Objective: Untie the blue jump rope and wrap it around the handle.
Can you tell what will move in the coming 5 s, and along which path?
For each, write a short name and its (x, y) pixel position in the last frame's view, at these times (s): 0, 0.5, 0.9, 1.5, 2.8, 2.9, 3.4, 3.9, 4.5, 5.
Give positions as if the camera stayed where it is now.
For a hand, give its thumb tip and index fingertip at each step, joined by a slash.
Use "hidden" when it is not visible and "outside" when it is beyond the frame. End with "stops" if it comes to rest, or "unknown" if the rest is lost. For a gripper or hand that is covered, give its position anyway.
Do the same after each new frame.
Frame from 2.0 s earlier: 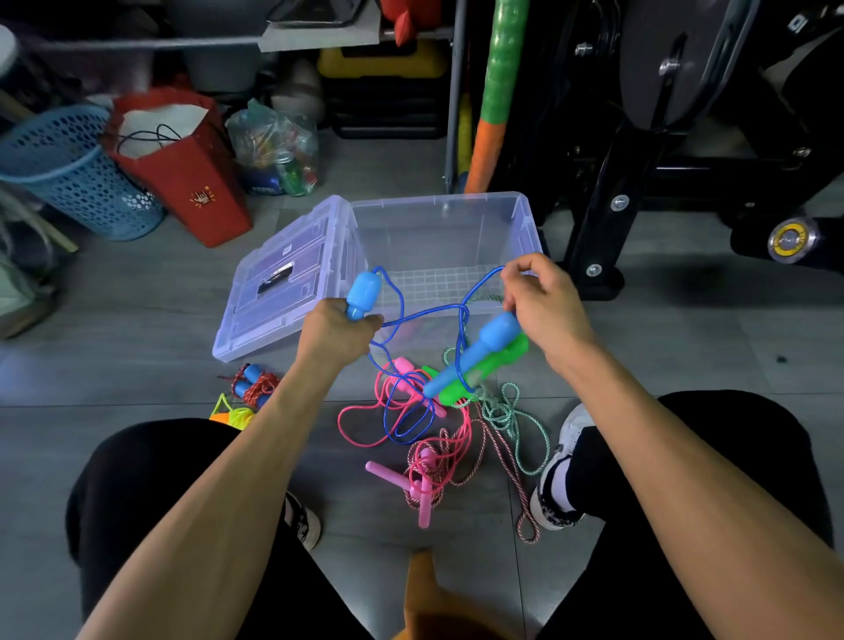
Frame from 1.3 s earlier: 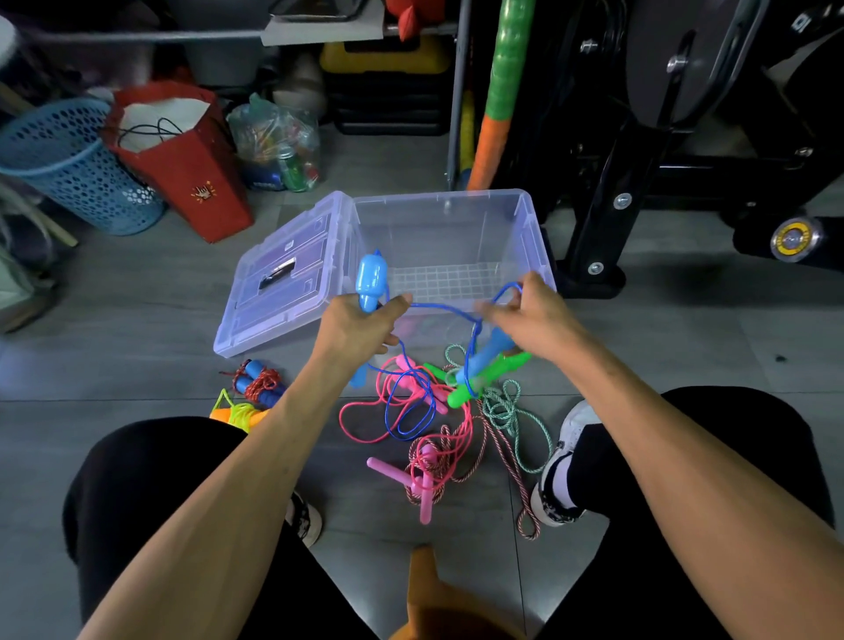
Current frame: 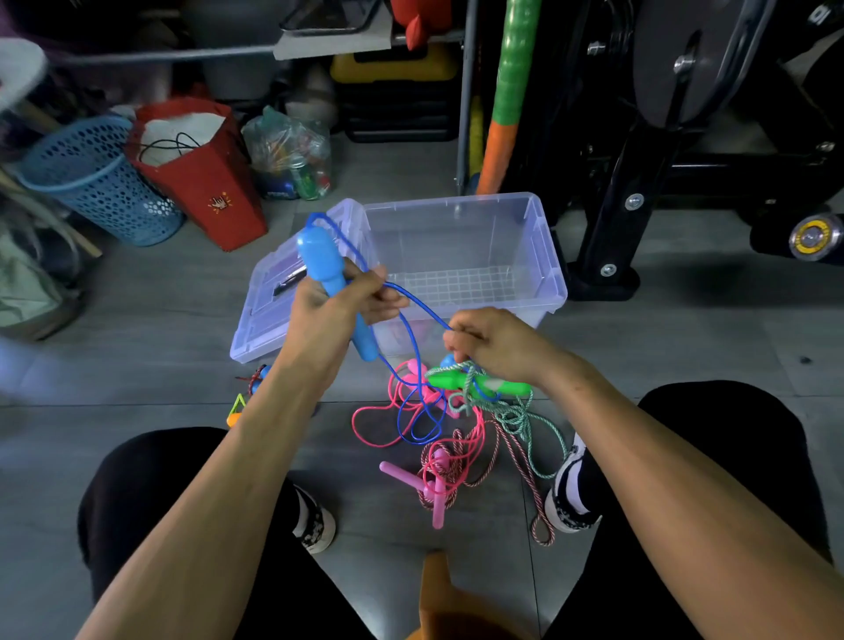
blue jump rope: (376, 310) (380, 339) (386, 321) (419, 343) (388, 322) (391, 323) (392, 337) (399, 318) (417, 319) (413, 314)
green jump rope: (497, 400) (491, 394) (486, 396) (495, 397) (468, 398) (464, 399) (472, 398) (473, 381) (469, 363) (456, 358)
left hand: (375, 271)/(363, 287) (365, 320)/(354, 340) (396, 285)/(386, 313) (449, 329)/(433, 353) (403, 278)/(404, 308) (405, 280)/(411, 310) (403, 309)/(398, 314) (415, 296)/(407, 308) (440, 312)/(436, 311) (415, 291)/(403, 313)
right hand: (451, 339)/(459, 354) (446, 320)/(464, 336) (447, 325)/(454, 337) (451, 323)/(449, 328) (413, 344)/(423, 345) (416, 336)/(435, 348) (444, 331)/(450, 347) (452, 342)/(448, 329) (454, 324)/(451, 308) (471, 322)/(469, 290)

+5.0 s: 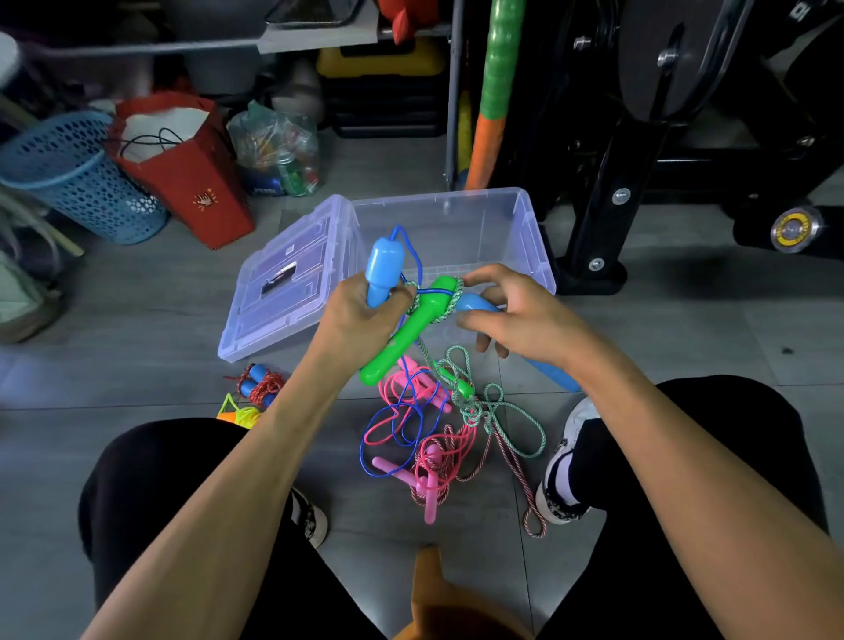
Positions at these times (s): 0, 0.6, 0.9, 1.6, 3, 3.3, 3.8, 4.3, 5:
blue jump rope: (402, 310) (405, 306) (408, 307) (412, 326) (398, 325) (403, 322) (398, 312) (388, 319) (373, 327)
green jump rope: (446, 354) (453, 349) (453, 352) (464, 360) (462, 379) (464, 382) (459, 373) (443, 363) (449, 368)
left hand: (404, 287)/(392, 309) (412, 286)/(393, 310) (419, 287)/(407, 310) (433, 322)/(410, 326) (418, 297)/(417, 299) (426, 296)/(429, 309) (385, 302)/(381, 320) (358, 308)/(357, 311) (391, 275)/(384, 286)
right hand: (460, 317)/(458, 285) (459, 283)/(460, 297) (465, 296)/(474, 299) (459, 324)/(447, 326) (448, 310)/(452, 330) (439, 324)/(436, 328) (441, 325)/(457, 310) (458, 340)/(464, 321) (418, 354)/(411, 335)

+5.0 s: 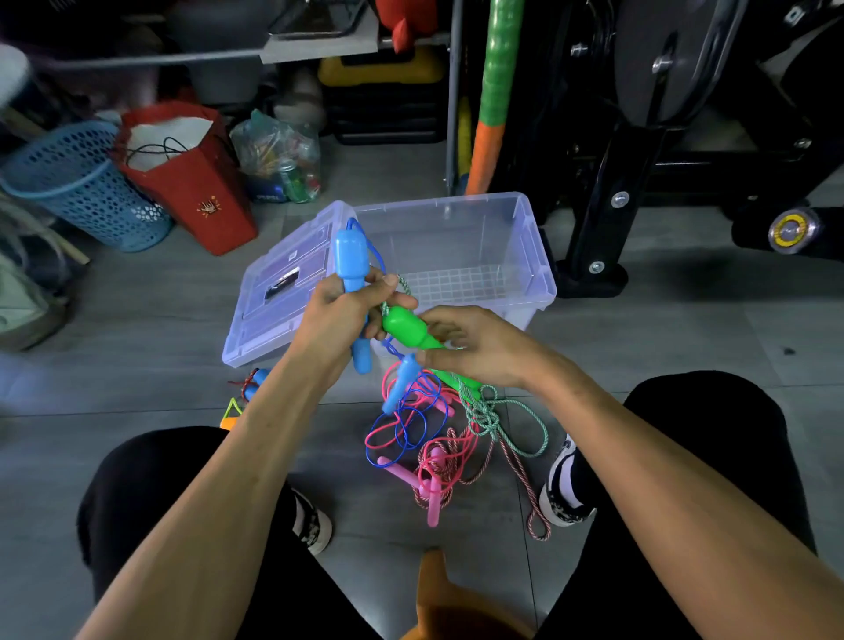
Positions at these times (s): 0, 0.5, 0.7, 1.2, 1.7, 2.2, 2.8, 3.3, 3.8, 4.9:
blue jump rope: (376, 330) (380, 329) (379, 329) (396, 312) (358, 316) (349, 340) (376, 324) (363, 320) (384, 324) (400, 340)
green jump rope: (451, 369) (467, 360) (472, 339) (477, 401) stops
left hand: (393, 278)/(387, 290) (368, 290)/(375, 295) (370, 292)/(375, 298) (409, 294)/(401, 299) (319, 243)/(330, 268) (334, 258)/(328, 276) (392, 306)/(388, 309) (343, 291)/(335, 293) (378, 301)/(376, 315) (361, 317)/(350, 333)
right hand: (421, 356)/(413, 337) (470, 318)/(476, 324) (482, 286)/(490, 294) (419, 332)/(414, 306) (422, 319)/(413, 334) (439, 343)/(445, 354) (434, 331)/(439, 344) (454, 319)/(455, 336) (462, 328)/(468, 342) (468, 328)/(475, 345)

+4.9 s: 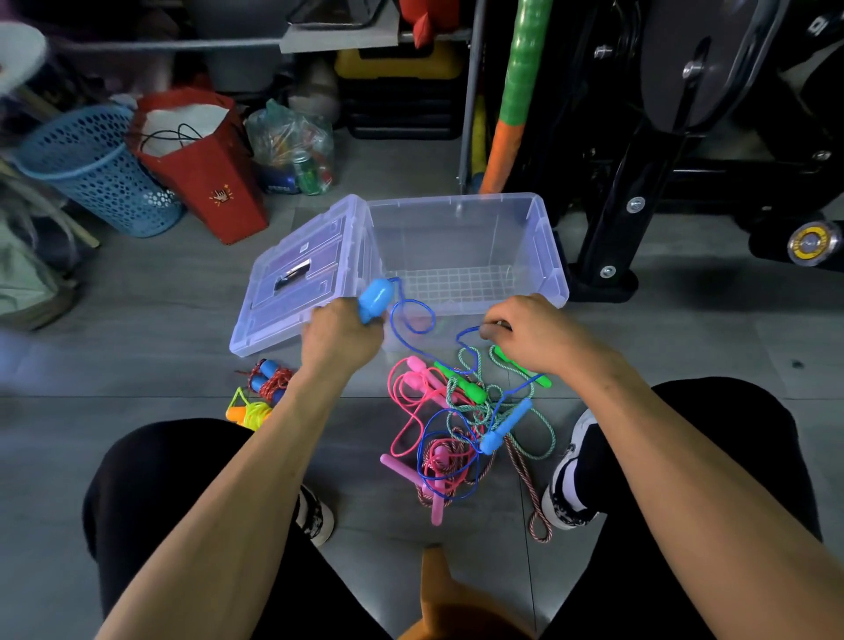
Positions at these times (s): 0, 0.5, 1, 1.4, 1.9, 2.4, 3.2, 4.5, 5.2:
blue jump rope: (415, 337) (390, 327) (398, 325) (385, 313) (395, 307) (391, 310) (406, 302) (372, 294) (378, 306)
left hand: (377, 312)/(365, 327) (391, 287)/(398, 286) (398, 279)/(389, 303) (355, 253)/(355, 266) (394, 279)/(397, 281) (379, 268)/(383, 270) (417, 269)/(408, 292) (364, 256)/(357, 273) (390, 257)/(377, 281)
right hand: (484, 327)/(490, 344) (465, 308)/(464, 326) (467, 312)/(467, 331) (476, 310)/(477, 329) (470, 307)/(469, 326) (464, 312)/(463, 333) (449, 307)/(454, 326) (459, 317)/(465, 333) (461, 323)/(465, 331)

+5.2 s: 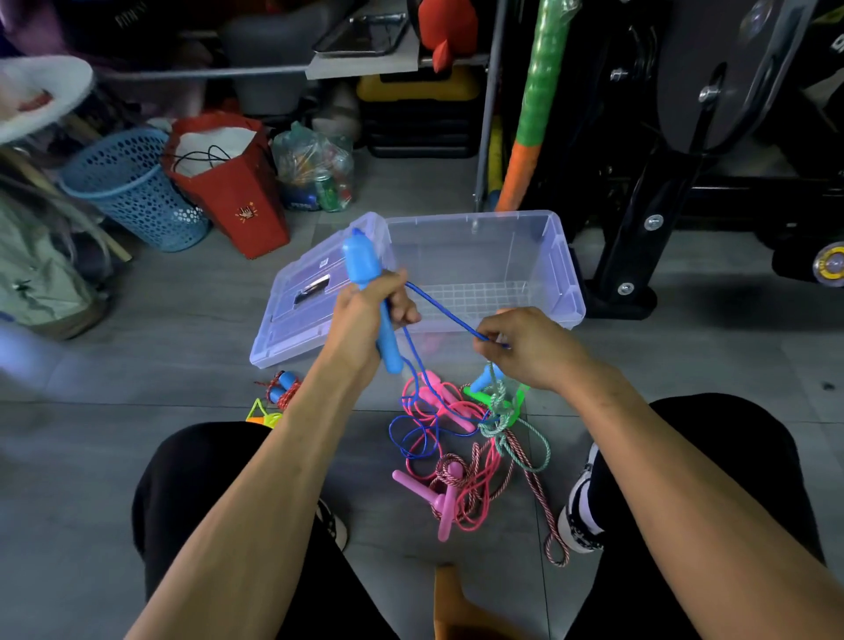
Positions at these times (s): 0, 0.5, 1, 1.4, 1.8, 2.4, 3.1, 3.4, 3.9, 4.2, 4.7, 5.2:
blue jump rope: (396, 323) (407, 323) (430, 333) (405, 320) (442, 337) (452, 341) (437, 368) (444, 345) (436, 342) (439, 340) (417, 327) (394, 302)
left hand: (409, 276)/(396, 300) (398, 289)/(397, 310) (450, 321)/(451, 331) (378, 275)/(380, 291) (439, 321)/(434, 335) (473, 353)/(461, 369) (450, 400)/(432, 381) (428, 380)/(401, 367) (436, 336)/(410, 346) (408, 353)/(397, 325) (397, 357)/(390, 359) (390, 346)/(365, 355)
right hand: (477, 341)/(481, 348) (488, 305)/(488, 319) (471, 320)/(470, 334) (497, 331)/(505, 351) (507, 285)/(498, 309) (520, 288)/(510, 305) (435, 321)/(463, 354) (466, 287)/(474, 328) (455, 295)/(462, 329) (458, 295)/(458, 327) (458, 344)/(471, 330) (457, 286)/(451, 314)

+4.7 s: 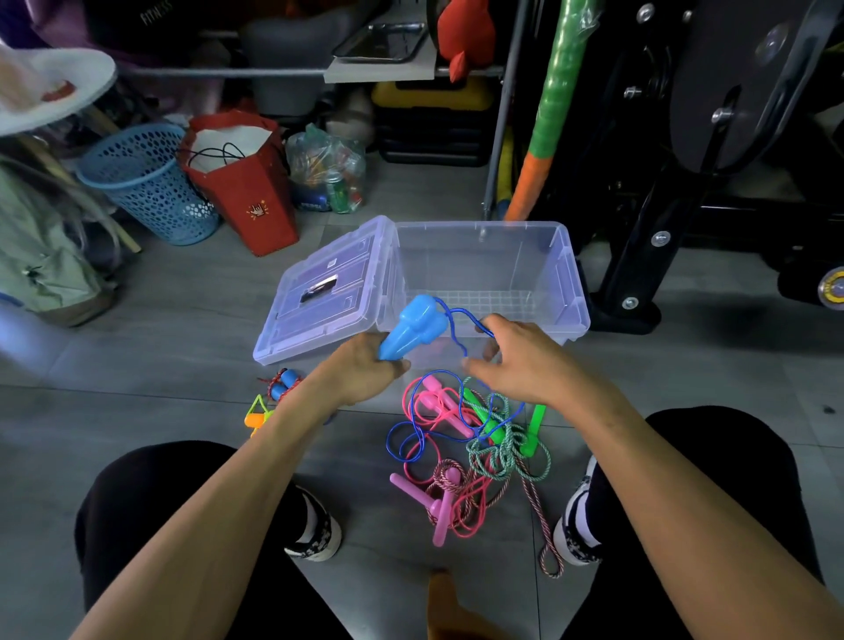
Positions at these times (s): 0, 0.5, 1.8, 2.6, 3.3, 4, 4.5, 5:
blue jump rope: (425, 330) (405, 304) (449, 373) (448, 388) (432, 310) (462, 399) (410, 297) (465, 412)
left hand: (404, 359)/(396, 360) (399, 347)/(374, 355) (402, 372)/(415, 359) (402, 385)/(417, 378) (424, 351)/(412, 341) (421, 391)/(422, 381) (408, 326)/(389, 329) (424, 385)/(435, 373)
right hand: (465, 348)/(478, 335) (467, 291)/(460, 318) (472, 321)/(478, 338) (474, 348)/(483, 350) (471, 342)/(469, 372) (492, 309)/(492, 322) (450, 374)/(461, 405) (460, 348)/(479, 347)

